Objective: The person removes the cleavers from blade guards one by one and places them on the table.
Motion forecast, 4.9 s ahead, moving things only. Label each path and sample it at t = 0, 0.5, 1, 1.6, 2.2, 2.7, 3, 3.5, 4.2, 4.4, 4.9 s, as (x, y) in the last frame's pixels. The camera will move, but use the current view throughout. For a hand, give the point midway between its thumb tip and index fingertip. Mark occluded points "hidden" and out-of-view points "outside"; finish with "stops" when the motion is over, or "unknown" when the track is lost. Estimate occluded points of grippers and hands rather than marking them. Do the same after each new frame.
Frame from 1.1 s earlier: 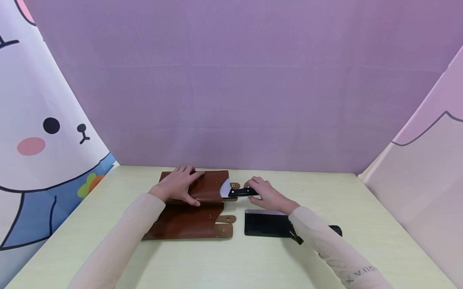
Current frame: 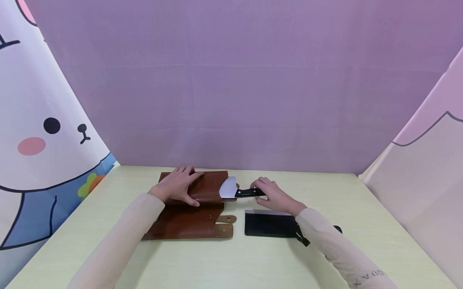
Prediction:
silver cleaver with black handle: (229, 189) (230, 189) (232, 189) (235, 189) (238, 190) (241, 190) (244, 189) (248, 190) (253, 190) (255, 190) (258, 190)
right hand: (252, 194) (255, 195) (259, 195) (262, 196) (265, 197) (268, 197) (272, 197) (276, 197) (280, 198) (282, 198) (286, 198)

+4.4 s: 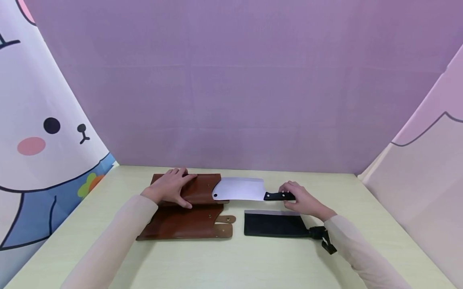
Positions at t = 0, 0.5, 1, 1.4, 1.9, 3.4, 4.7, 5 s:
silver cleaver with black handle: (253, 190) (256, 190) (261, 190) (264, 189) (270, 188) (282, 192) stops
right hand: (281, 198) (284, 198) (290, 199) (293, 198) (298, 199) (310, 203) stops

